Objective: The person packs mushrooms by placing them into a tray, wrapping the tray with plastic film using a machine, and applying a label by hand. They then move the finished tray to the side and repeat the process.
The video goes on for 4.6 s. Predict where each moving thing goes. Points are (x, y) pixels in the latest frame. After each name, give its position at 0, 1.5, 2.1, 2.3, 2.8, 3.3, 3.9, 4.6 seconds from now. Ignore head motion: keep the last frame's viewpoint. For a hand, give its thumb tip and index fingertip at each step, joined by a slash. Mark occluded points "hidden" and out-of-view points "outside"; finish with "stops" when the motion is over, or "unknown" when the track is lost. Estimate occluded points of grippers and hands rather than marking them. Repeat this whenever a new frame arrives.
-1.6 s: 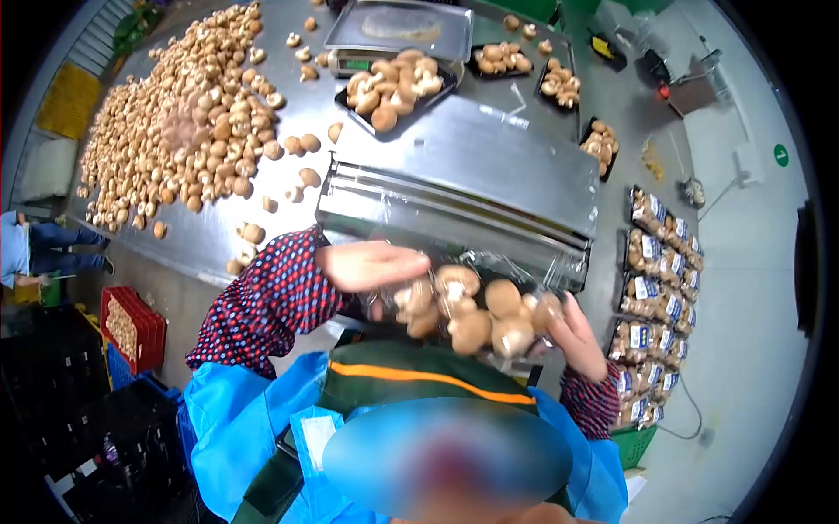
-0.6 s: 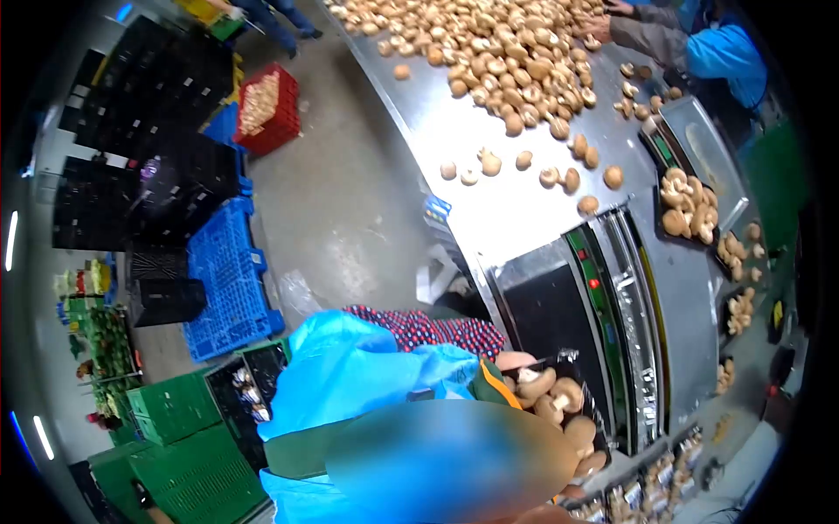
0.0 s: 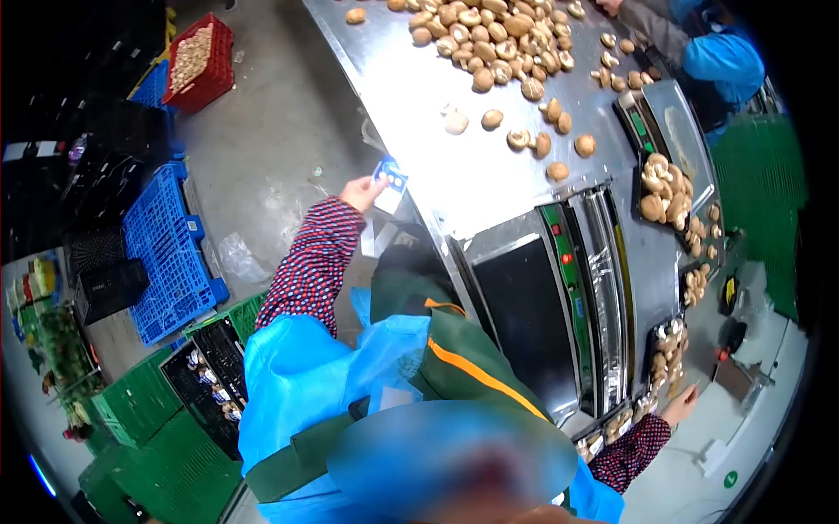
unwrapped black tray of mushrooms: (663, 191) (663, 193) (660, 251) (690, 256) stops
strip of labels on backing paper: (389, 183) (608, 290) (572, 275) (602, 280) (605, 218) (610, 266) (644, 243) (620, 276)
blue and white label: hidden hidden hidden hidden hidden (642, 254) (661, 190) (661, 190)
left hand: (390, 184)/(388, 190) (601, 270)/(615, 262) (584, 254)/(572, 250) (613, 262)/(596, 261) (597, 235)/(621, 199) (622, 267)/(611, 258) (647, 238)/(659, 226) (634, 259)/(632, 259)
right hand: (688, 381)/(690, 382) (688, 181)/(692, 171) (666, 248)/(683, 238) (661, 278)/(667, 248) (665, 175)/(684, 160) (689, 249)/(689, 229) (684, 212)/(709, 184) (652, 282)/(660, 246)

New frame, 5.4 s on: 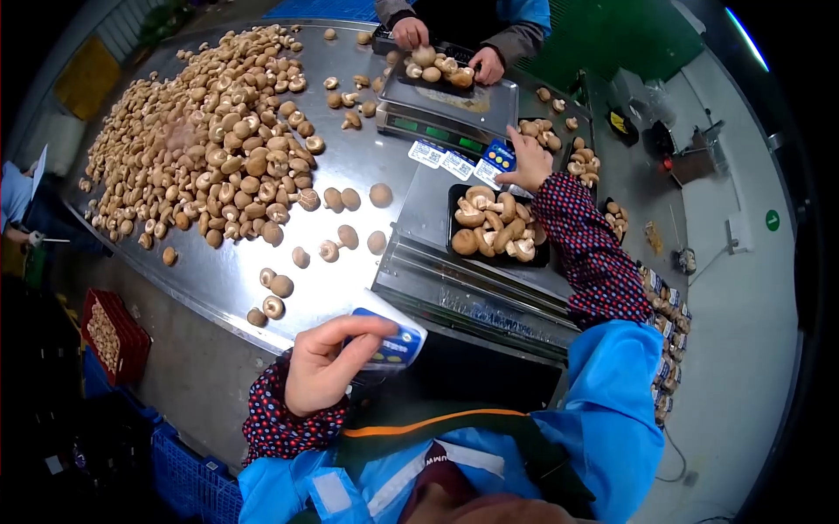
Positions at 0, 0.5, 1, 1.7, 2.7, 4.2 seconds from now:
strip of labels on backing paper: (389, 341) (411, 340) (370, 376) (495, 327) (411, 312) (539, 347)
blue and white label: (494, 162) (493, 180) stops
blue and white label: hidden (433, 218) (410, 192) stops
blue and white label: hidden hidden hidden (558, 194) (553, 212) (553, 212)
left hand: (372, 355)/(382, 311) (413, 366)/(413, 354) (362, 385)/(366, 339) (484, 368)/(461, 279) (436, 224)/(432, 215) (531, 344)/(543, 292)
right hand: (498, 181)/(510, 135) (461, 192)/(448, 171) (405, 274)/(387, 194) (566, 204)/(567, 173) (553, 257)/(550, 257) (589, 221)/(606, 186)

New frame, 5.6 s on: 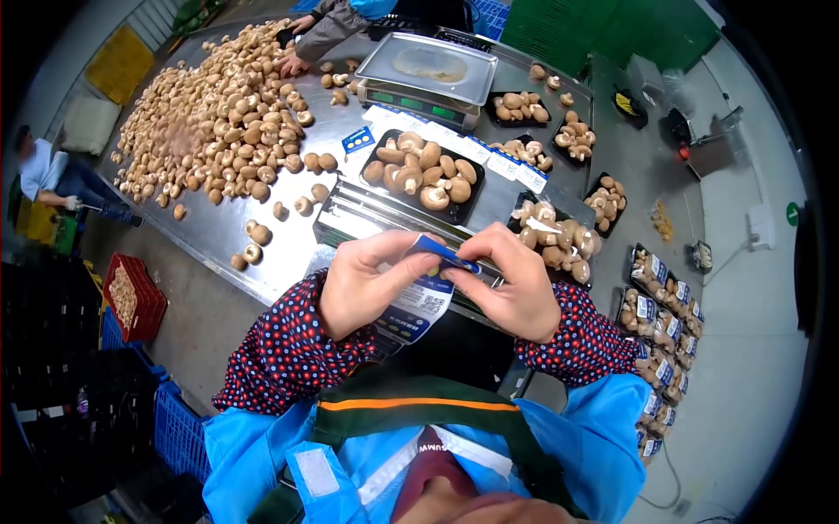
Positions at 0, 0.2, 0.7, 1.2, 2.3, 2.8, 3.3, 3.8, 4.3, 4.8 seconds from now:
strip of labels on backing paper: (419, 295) (423, 296) (443, 272) (436, 279) (477, 270) (475, 296) (463, 262) (469, 291) (323, 370) (182, 356)
blue and white label: (439, 255) (442, 266) (454, 257) (453, 254) hidden (566, 196) (566, 196) (566, 196) hidden hidden
blue and white label: hidden hidden hidden hidden hidden hidden (626, 166) (596, 215) hidden hidden
blue and white label: hidden hidden hidden hidden hidden hidden hidden hidden (326, 319) (309, 273)
left hand: (428, 265)/(439, 253) (428, 268)/(444, 251) (444, 253)/(458, 237) (443, 248)/(452, 233) (461, 257)/(476, 226) (481, 276)/(478, 267) (478, 272)/(480, 263) (459, 294)/(477, 255) (309, 361)/(321, 359) (188, 367)/(170, 341)
right hand: (457, 279)/(462, 254) (462, 276)/(460, 247) (475, 259)/(473, 225) (469, 260)/(471, 240) (550, 223)/(542, 171) (527, 247)/(519, 225) (634, 173)/(639, 160) (606, 212)/(626, 188) (303, 294)/(293, 283) (287, 265)/(267, 257)

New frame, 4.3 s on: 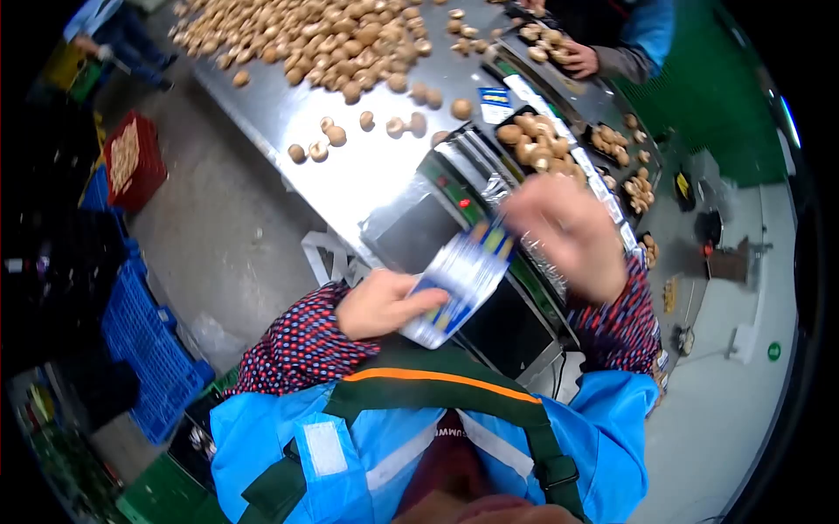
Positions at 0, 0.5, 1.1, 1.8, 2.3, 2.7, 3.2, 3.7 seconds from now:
strip of labels on backing paper: (439, 309) (218, 235) (244, 226) (222, 232) (246, 256) (240, 250) (252, 241) (253, 229)
blue and white label: (477, 255) (399, 196) (392, 180) (392, 180) (392, 180) (392, 180) (392, 180) hidden
blue and white label: hidden hidden (242, 149) (286, 208) stops
blue and white label: hidden hidden hidden hidden hidden hidden (254, 231) (278, 179)
left hand: (433, 295)/(434, 296) (224, 251)/(205, 210) (234, 238)/(244, 232) (219, 226)/(220, 216) (249, 236)/(257, 241) (241, 229)/(246, 230) (248, 230)/(252, 230) (240, 243)/(247, 239)
right hand: (513, 224)/(510, 207) (387, 178)/(366, 159) (248, 137)/(245, 126) (274, 216)/(270, 177) (244, 228)/(240, 224) (238, 248)/(235, 224) (259, 229)/(254, 218) (282, 169)/(289, 160)

